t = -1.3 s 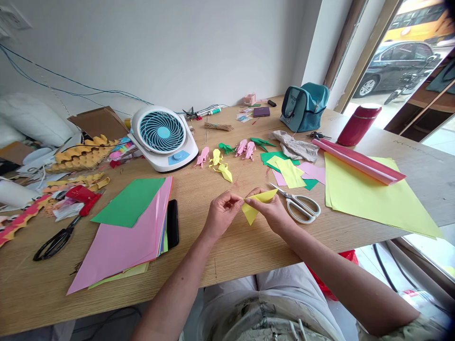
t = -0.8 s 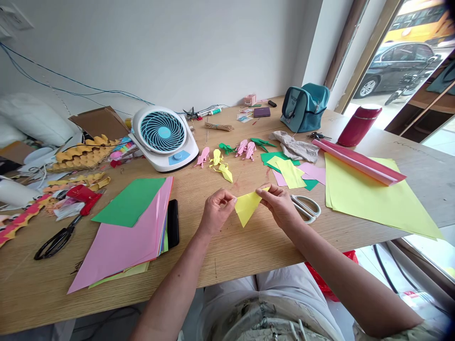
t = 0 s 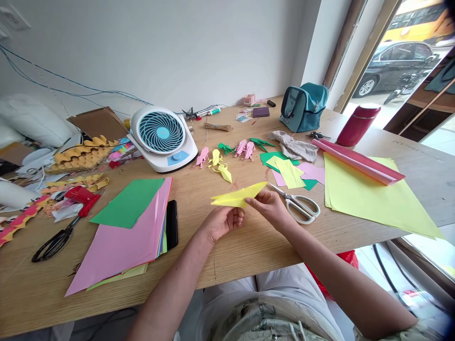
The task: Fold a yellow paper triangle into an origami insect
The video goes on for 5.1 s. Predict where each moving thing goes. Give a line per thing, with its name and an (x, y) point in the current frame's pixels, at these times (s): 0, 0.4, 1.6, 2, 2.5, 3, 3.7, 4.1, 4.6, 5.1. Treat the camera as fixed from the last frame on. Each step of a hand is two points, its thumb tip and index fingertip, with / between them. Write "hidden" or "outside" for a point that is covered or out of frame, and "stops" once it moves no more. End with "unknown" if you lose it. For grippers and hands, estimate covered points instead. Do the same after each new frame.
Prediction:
folded yellow paper triangle: (238, 197) (239, 191) (238, 197) (237, 196) (240, 195) (242, 196) (240, 194) (246, 219) (254, 222) (252, 220)
left hand: (241, 203)/(242, 206) (249, 206)/(244, 202) (246, 211)/(245, 198) (243, 209)/(242, 199) (243, 205)/(240, 196) (221, 191)/(215, 194) (242, 202)/(240, 196) (244, 224)/(236, 210) (251, 220)/(251, 203) (253, 222)/(248, 200)
right hand: (244, 201)/(243, 202) (242, 203)/(243, 202) (258, 187)/(264, 195) (273, 177)/(276, 188) (242, 211)/(249, 212) (242, 214)/(249, 214) (242, 210)/(248, 211) (267, 182)/(269, 177) (274, 220)/(266, 211) (239, 274)/(238, 239)

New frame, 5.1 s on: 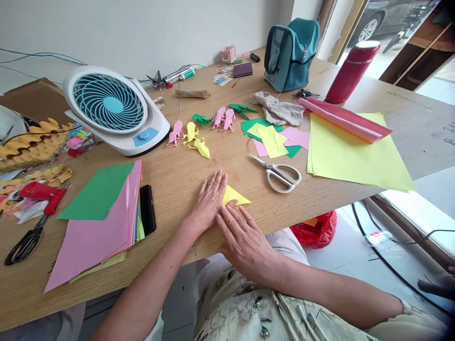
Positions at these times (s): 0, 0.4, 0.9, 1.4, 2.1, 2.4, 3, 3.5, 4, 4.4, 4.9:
folded yellow paper triangle: (230, 196) (230, 197) (230, 196) (234, 194) (236, 190) (235, 191) (236, 191) (239, 188) (234, 192) stops
left hand: (233, 197)/(227, 176) (226, 194)/(226, 176) (224, 188)/(226, 174) (220, 214)/(229, 197) (224, 220)/(230, 197) (225, 221)/(228, 198) (225, 219)/(230, 196) (223, 216)/(227, 193) (222, 213)/(230, 196) unknown
right hand: (218, 249)/(215, 217) (225, 245)/(223, 214) (210, 246)/(217, 208) (232, 231)/(231, 208) (222, 234)/(226, 202) (220, 229)/(224, 198) (235, 215)/(244, 191) (211, 212)/(221, 185) (235, 208)/(243, 185) (242, 208)/(255, 184) (234, 213)/(241, 189)

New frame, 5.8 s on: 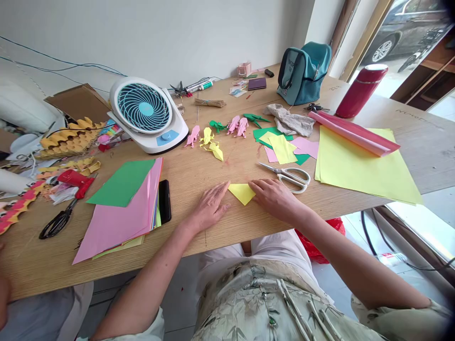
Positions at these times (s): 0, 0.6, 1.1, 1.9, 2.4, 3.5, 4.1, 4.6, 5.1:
folded yellow paper triangle: (242, 192) (240, 173) (234, 173) (235, 192) (235, 189) (237, 188) (235, 186) (243, 193) (234, 189)
left hand: (230, 204)/(232, 182) (228, 176)/(228, 178) (222, 177)/(220, 168) (223, 179)/(225, 176) (220, 177)/(223, 173) (221, 179)/(227, 172) (221, 180)/(225, 173) (225, 184)/(225, 184) (224, 181)/(222, 184)
right hand: (253, 197)/(249, 188) (249, 168)/(249, 176) (239, 172)/(237, 176) (240, 180)/(235, 177) (236, 182)/(236, 185) (238, 177)/(234, 179) (239, 175)/(236, 175) (236, 187)/(234, 188) (235, 178)/(231, 189)

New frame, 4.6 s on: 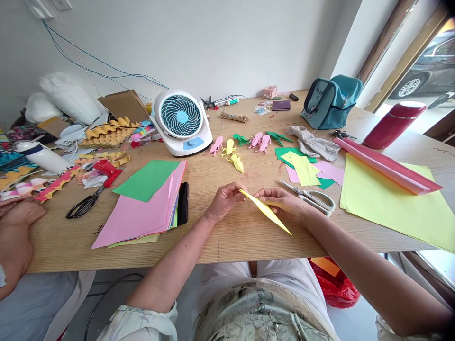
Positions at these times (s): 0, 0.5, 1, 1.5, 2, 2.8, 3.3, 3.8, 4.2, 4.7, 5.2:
folded yellow paper triangle: (264, 208) (255, 202) (252, 208) (250, 213) (251, 213) (250, 211) (246, 207) (247, 209) (253, 204) (248, 200) (255, 204)
left hand: (249, 196)/(248, 196) (248, 193)/(243, 195) (246, 188)/(242, 197) (245, 188)/(242, 196) (245, 189)/(242, 197) (243, 187)/(237, 197) (242, 187)/(237, 195) (242, 187)/(238, 195) (239, 184)/(237, 189) (230, 183)/(240, 187) (241, 187)/(242, 190)
right hand: (259, 200)/(254, 201) (259, 192)/(251, 202) (257, 206)/(264, 216) (256, 211)/(268, 218) (255, 210)/(267, 219) (256, 207)/(263, 217) (253, 211)/(264, 214) (255, 211)/(265, 217) (259, 197)/(254, 204) (254, 204)/(247, 192) (258, 197)/(253, 193)

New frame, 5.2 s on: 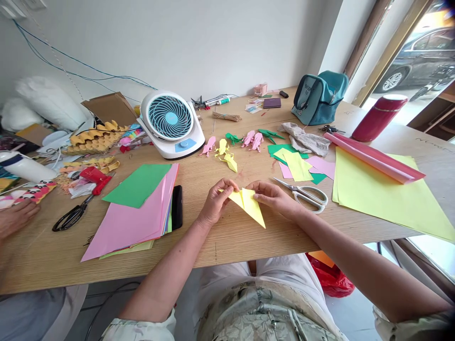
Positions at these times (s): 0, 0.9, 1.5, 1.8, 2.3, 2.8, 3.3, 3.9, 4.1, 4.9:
folded yellow paper triangle: (250, 204) (245, 206) (245, 200) (243, 197) (247, 193) (246, 194) (247, 202) (248, 208) (248, 208) (250, 205)
left hand: (235, 187)/(236, 190) (236, 192)/(239, 191) (236, 193)/(236, 177) (242, 202)/(243, 196) (247, 209)/(248, 208) (237, 202)/(242, 176) (237, 200)/(241, 182) (240, 201)/(240, 196) (241, 201)/(242, 198) (242, 202)/(246, 205)
right hand: (252, 196)/(247, 192) (254, 198)/(253, 198) (253, 196)/(256, 197) (255, 195)/(255, 196) (253, 202)/(255, 195) (251, 206)/(253, 199) (254, 202)/(257, 202) (251, 209)/(255, 208) (251, 209)/(255, 208) (255, 209)/(253, 205)

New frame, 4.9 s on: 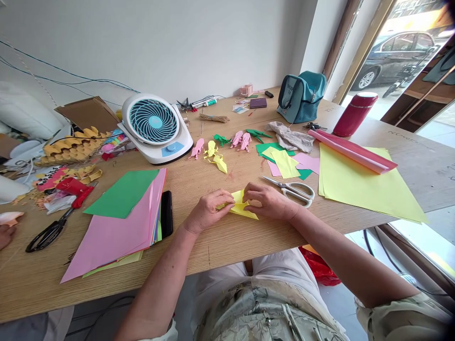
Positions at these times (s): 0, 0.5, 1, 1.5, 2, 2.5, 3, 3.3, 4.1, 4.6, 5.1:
folded yellow paper triangle: (240, 206) (245, 214) (242, 206) (241, 205) (250, 211) (244, 212) (244, 217) (245, 217) (246, 215) (250, 221) (252, 221)
left hand: (233, 204)/(236, 206) (237, 208)/(240, 213) (233, 196)/(232, 201) (232, 204)/(240, 200) (246, 204)/(249, 200) (246, 196)/(246, 203) (245, 200)/(243, 207) (245, 202)/(244, 208) (235, 197)/(244, 189) (241, 215)/(243, 215) (243, 215)/(243, 216)
right hand: (246, 209)/(244, 205) (253, 202)/(242, 207) (249, 200)/(247, 200) (251, 197)/(248, 202) (259, 201)/(253, 205) (262, 202)/(254, 206) (259, 212)/(252, 214) (258, 212)/(253, 217) (256, 213)/(258, 215) (253, 217)/(254, 214) (255, 209)/(259, 210)

